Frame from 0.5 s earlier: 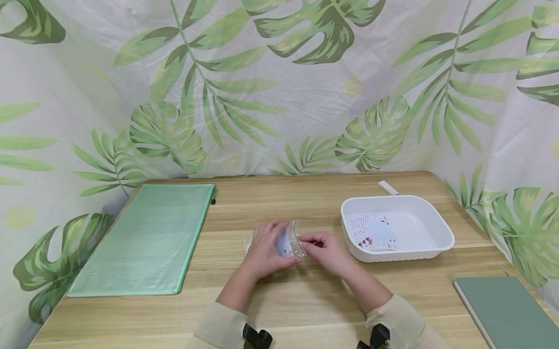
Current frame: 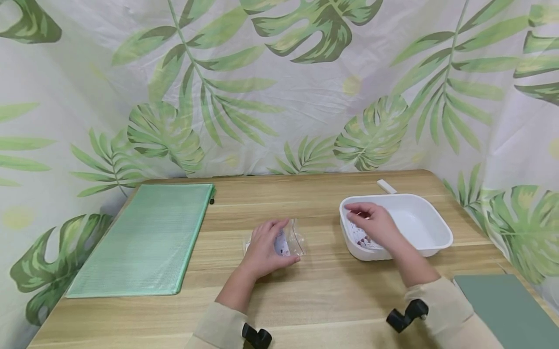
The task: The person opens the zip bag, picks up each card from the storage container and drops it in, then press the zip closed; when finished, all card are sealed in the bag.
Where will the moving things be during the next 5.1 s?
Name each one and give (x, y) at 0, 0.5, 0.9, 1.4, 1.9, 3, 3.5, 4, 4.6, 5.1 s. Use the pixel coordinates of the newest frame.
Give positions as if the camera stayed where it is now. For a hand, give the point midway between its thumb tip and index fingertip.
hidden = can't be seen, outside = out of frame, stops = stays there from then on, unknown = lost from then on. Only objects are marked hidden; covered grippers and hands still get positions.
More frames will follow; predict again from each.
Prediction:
white floral card: (374, 232) (374, 232) (374, 232) (379, 228) (379, 216) (324, 225) (316, 226) (305, 232) (286, 241) hidden
right hand: (336, 211) (364, 213) (365, 218) (369, 216) (380, 204) (336, 220) (326, 218) (314, 224) (298, 236) (332, 215)

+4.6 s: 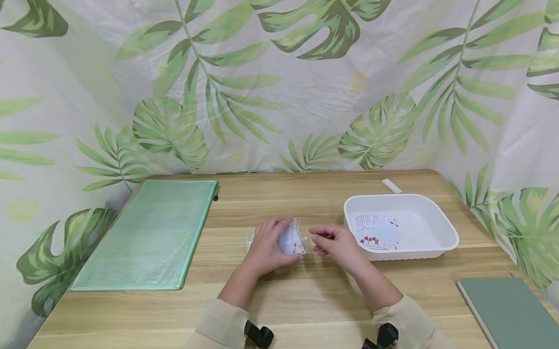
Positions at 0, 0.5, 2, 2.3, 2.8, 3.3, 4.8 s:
white floral card: (379, 232) hidden (378, 230) (385, 226) (381, 206) (332, 220) (297, 237)
right hand: (301, 235) (335, 214) (377, 221) (381, 216) (385, 200) (343, 214) (301, 227)

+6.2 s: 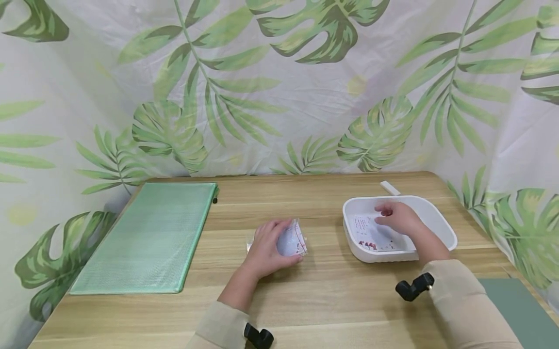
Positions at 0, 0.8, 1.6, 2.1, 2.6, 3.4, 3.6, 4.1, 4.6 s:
white floral card: (373, 234) (373, 233) (373, 211) (352, 201) (323, 222) (315, 231) (309, 233) (297, 238) (291, 240)
right hand: (363, 214) (366, 222) (380, 206) (364, 201) (335, 219) (325, 225) (318, 228) (303, 235) (295, 237)

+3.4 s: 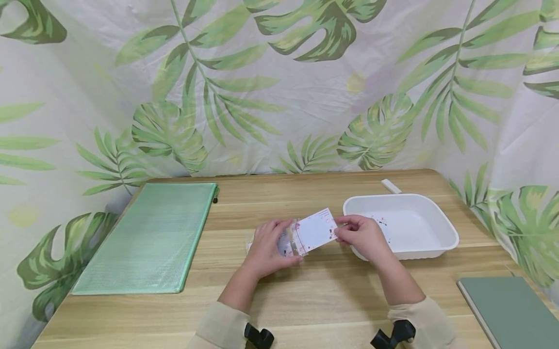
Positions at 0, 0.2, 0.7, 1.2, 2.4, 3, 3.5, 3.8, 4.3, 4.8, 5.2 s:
white floral card: (314, 231) (308, 233) (296, 238) (291, 240) hidden hidden hidden hidden hidden hidden hidden
white floral card: hidden hidden (373, 233) (373, 233) (373, 233) (373, 232) (374, 230) (377, 227) (371, 205) (336, 220) (318, 228)
right hand: (324, 225) (318, 228) (303, 234) (295, 237) (361, 209) (363, 222) (366, 218) (370, 210) (375, 198) (347, 209) (328, 217)

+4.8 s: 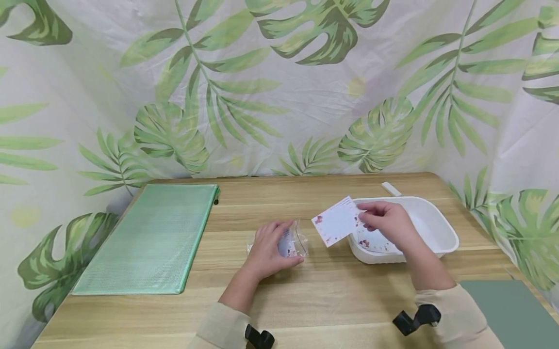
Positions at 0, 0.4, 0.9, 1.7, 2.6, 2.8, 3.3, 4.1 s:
white floral card: (337, 221) (319, 229) (315, 228) (298, 240) (289, 244) (288, 243) hidden hidden
right hand: (348, 210) (329, 218) (324, 218) (305, 234) (288, 243) (290, 241) (330, 214) (363, 221)

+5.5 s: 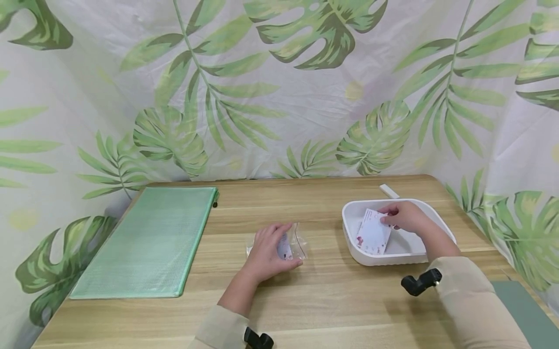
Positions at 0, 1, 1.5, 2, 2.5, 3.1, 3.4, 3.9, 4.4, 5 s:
white floral card: (373, 232) (335, 217) (323, 232) (318, 232) (307, 238) (294, 243) (290, 245) (288, 245) hidden hidden
right hand: (367, 216) (347, 212) (333, 226) (328, 227) (314, 232) (296, 237) (290, 241) (287, 243) (315, 221) (360, 222)

